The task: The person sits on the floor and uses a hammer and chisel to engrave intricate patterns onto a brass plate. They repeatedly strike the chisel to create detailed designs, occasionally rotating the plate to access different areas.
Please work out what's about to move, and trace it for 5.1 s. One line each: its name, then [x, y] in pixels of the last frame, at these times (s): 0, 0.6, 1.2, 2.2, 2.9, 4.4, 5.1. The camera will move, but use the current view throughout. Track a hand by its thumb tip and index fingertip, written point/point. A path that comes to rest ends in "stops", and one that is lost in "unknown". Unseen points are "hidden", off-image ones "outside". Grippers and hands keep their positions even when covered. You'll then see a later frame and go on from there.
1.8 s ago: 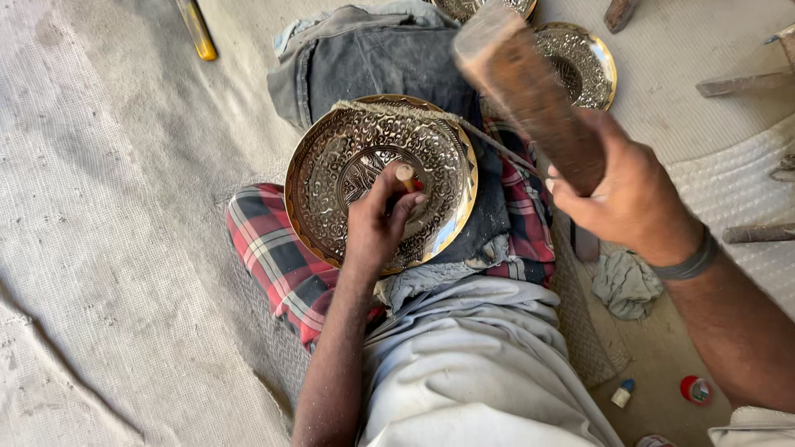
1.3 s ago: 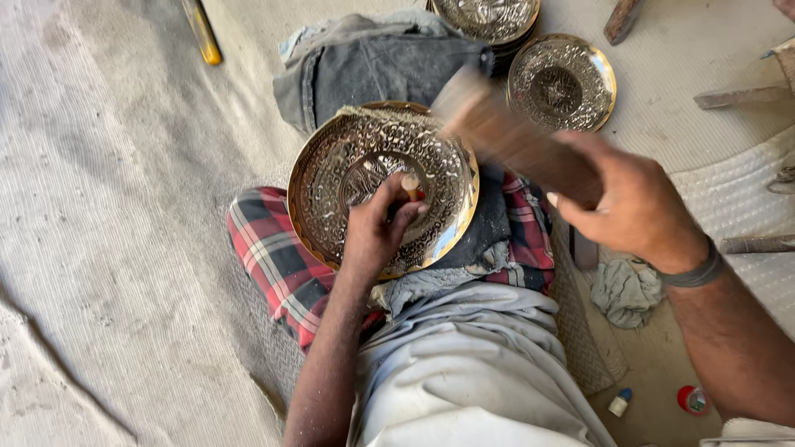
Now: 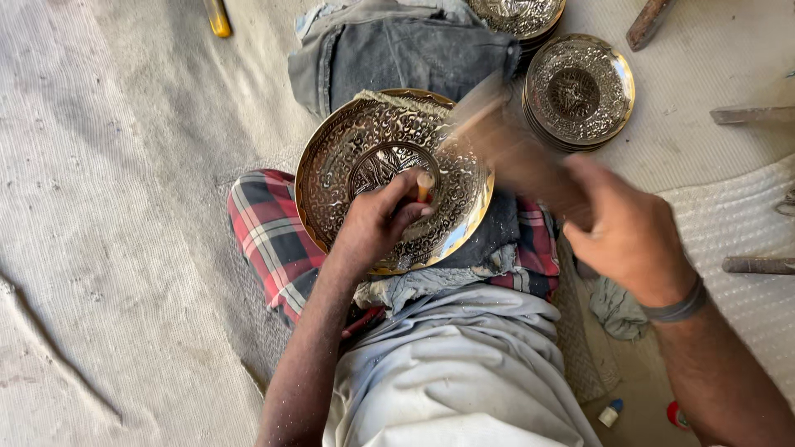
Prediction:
wooden mallet stick: [534, 168] [538, 206] [536, 216] [581, 200] [546, 209] [536, 60] [551, 116]
small chisel with orange and red handle: [422, 190] [420, 198] [419, 204] [421, 200] [420, 207] [367, 202] [405, 194]
large engraved brass plate: [394, 181] [394, 181] [394, 181] [394, 181] [394, 181] [393, 197] [415, 186]
left hand: [426, 214]/[423, 179] [426, 218]/[421, 180] [424, 224]/[424, 184] [421, 227]/[422, 195] [418, 233]/[430, 192] [375, 210]/[361, 187] [416, 216]/[401, 178]
right hand: [565, 220]/[575, 157] [566, 232]/[560, 180] [562, 246]/[557, 191] [553, 240]/[569, 216] [555, 251]/[573, 202] [514, 143]/[542, 94] [515, 187]/[535, 137]

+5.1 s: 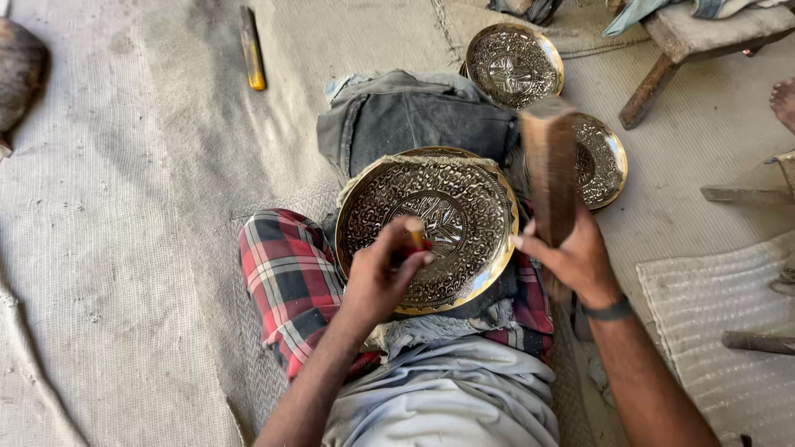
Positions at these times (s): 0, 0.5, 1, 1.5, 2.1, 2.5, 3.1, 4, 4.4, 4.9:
wooden mallet stick: [553, 180] [542, 262] [541, 258] [555, 262] [545, 273] [577, 259] [592, 266] [591, 276] [540, 278] [605, 273]
small chisel with orange and red handle: [417, 237] [450, 242] [454, 246] [450, 245] [451, 250] [450, 252] stops
left hand: [426, 258]/[415, 222] [453, 259]/[451, 225] [458, 264]/[459, 233] [453, 264]/[456, 232] [456, 268]/[458, 241] [452, 270]/[457, 237] [448, 272]/[458, 239] [440, 272]/[458, 244] [439, 275]/[459, 248] [434, 276]/[455, 250]
right hand: [518, 239]/[539, 196] [555, 295]/[571, 247] [573, 292]/[573, 241] [571, 290]/[577, 237] [564, 299]/[578, 250] [558, 300]/[570, 257] [555, 307]/[565, 285] [548, 312]/[562, 295] [542, 316]/[556, 291] [547, 319]/[560, 307]

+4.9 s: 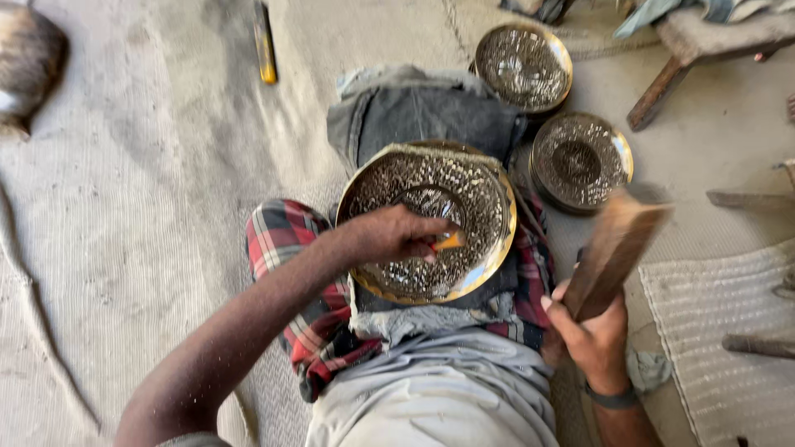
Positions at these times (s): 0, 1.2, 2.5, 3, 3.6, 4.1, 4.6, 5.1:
wooden mallet stick: [606, 263] [538, 168] [561, 243] [559, 240] [566, 250] [565, 381] [565, 381] [562, 361]
small chisel with orange and red handle: [446, 242] [390, 216] [464, 225] [463, 230] [448, 223] [391, 242] [396, 244] [461, 231]
left hand: [433, 263]/[455, 238] [397, 221]/[390, 203] [464, 245]/[467, 208] [463, 248]/[472, 214] [449, 241]/[453, 212] [399, 262]/[392, 230] [403, 267]/[396, 232] [462, 256]/[469, 218]
right hand: [545, 308]/[559, 296] [510, 219]/[536, 171] [571, 280]/[584, 227] [574, 279]/[589, 234] [563, 292]/[582, 260] [597, 353]/[606, 336] [683, 294]/[709, 259] [555, 365]/[561, 348]

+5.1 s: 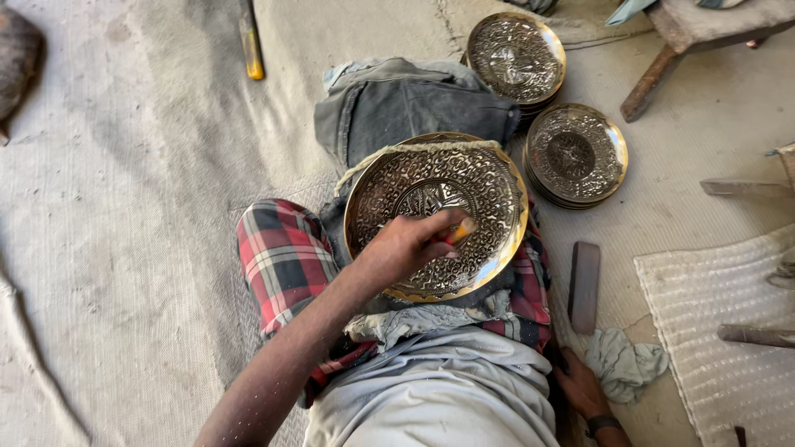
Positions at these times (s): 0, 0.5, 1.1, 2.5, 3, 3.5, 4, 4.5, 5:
wooden mallet stick: [559, 360] [633, 255] [583, 254] [574, 283] [544, 287] [528, 286] [562, 249] [500, 137] [561, 246]
small chisel with orange and red handle: [457, 232] [461, 234] [466, 236] [459, 243] [454, 247] [450, 244] [443, 206] [398, 229] [448, 225]
left hand: [458, 258]/[465, 219] [460, 258]/[469, 221] [460, 250]/[477, 217] [450, 262]/[473, 229] [446, 261]/[472, 231] [441, 262]/[468, 237] [437, 221]/[448, 199] [408, 248]/[397, 221] [448, 249]/[450, 212]
right hand: [551, 363]/[558, 347] [580, 295]/[601, 266] [564, 293]/[581, 260] [546, 311]/[566, 287] [538, 317]/[556, 291] [544, 314]/[564, 295] [525, 296]/[548, 274] [496, 194]/[514, 146] [564, 286]/[584, 243]

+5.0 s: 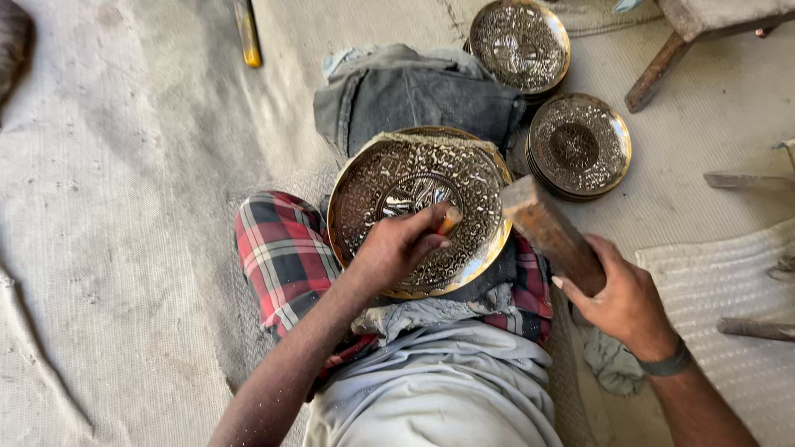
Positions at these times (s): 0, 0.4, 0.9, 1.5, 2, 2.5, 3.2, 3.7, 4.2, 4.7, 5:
wooden mallet stick: [562, 246] [557, 225] [634, 225] [559, 238] [627, 239] [575, 251] [597, 251] [580, 259] [527, 273] [527, 224] [539, 159]
small chisel with orange and red handle: [446, 222] [446, 225] [446, 227] [449, 230] [446, 232] [444, 238] [443, 236] [443, 240] [438, 243] [422, 200] [385, 226]
left hand: [446, 246]/[448, 208] [446, 247]/[446, 207] [445, 252]/[449, 215] [445, 256]/[452, 222] [442, 260]/[450, 226] [436, 255]/[454, 223] [434, 261]/[454, 230] [434, 263]/[456, 228] [430, 259]/[456, 230] [408, 218]/[414, 187] [398, 234]/[387, 206]
right hand: [565, 282]/[585, 238] [584, 276]/[583, 218] [571, 273]/[582, 241] [557, 287]/[570, 241] [557, 285]/[572, 266] [549, 290]/[565, 256] [548, 299]/[562, 272] [547, 297]/[561, 275] [543, 297]/[561, 261] [501, 279]/[526, 241] [507, 216]/[529, 176]

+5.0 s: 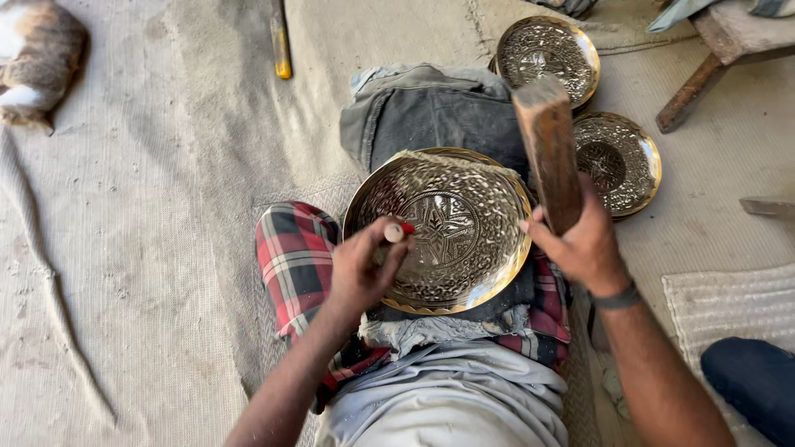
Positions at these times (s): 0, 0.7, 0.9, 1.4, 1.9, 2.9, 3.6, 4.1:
wooden mallet stick: [554, 168] [574, 237] [555, 261] [609, 232] [620, 256] [552, 269] [562, 278] [535, 285]
small chisel with orange and red handle: [399, 231] [454, 236] [455, 237] [461, 234] [459, 241] [457, 248] [451, 254] [450, 253]
left hand: [412, 239]/[402, 211] [453, 258]/[457, 223] [455, 259]/[461, 222] [456, 262]/[466, 227] [454, 266]/[464, 231] [447, 269]/[470, 236] [442, 267]/[468, 236] [444, 268]/[473, 243]
right hand: [520, 224]/[543, 184] [582, 293]/[583, 250] [573, 294]/[585, 242] [571, 291]/[585, 253] [569, 292]/[591, 253] [556, 311]/[572, 278] [551, 310]/[567, 287] [548, 310]/[565, 279]

